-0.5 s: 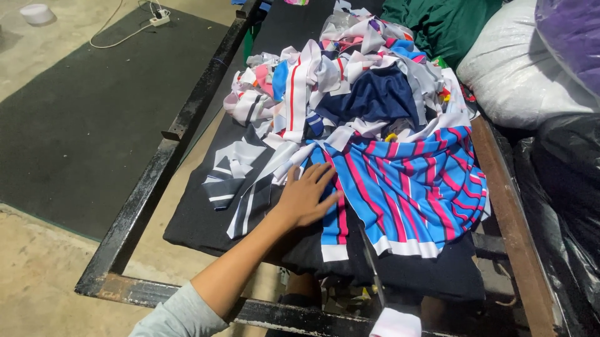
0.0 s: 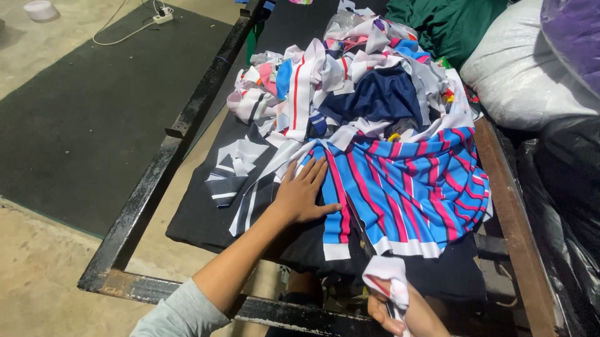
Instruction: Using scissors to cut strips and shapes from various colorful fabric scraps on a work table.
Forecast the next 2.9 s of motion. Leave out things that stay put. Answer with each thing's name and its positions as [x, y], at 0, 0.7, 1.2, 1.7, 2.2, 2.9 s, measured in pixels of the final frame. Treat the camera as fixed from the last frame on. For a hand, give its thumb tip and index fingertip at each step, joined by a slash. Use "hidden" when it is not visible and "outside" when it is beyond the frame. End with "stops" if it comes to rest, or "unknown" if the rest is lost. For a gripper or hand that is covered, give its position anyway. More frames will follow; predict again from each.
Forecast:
scissors with cloth-wrapped handles: [373, 260] [367, 251] [363, 239] [364, 238] stops
right hand: [390, 292]/[379, 319] [362, 267]/[357, 278] [363, 260]/[354, 263] [367, 264]/[359, 264] [362, 259]/[355, 263] [359, 255]/[354, 261]

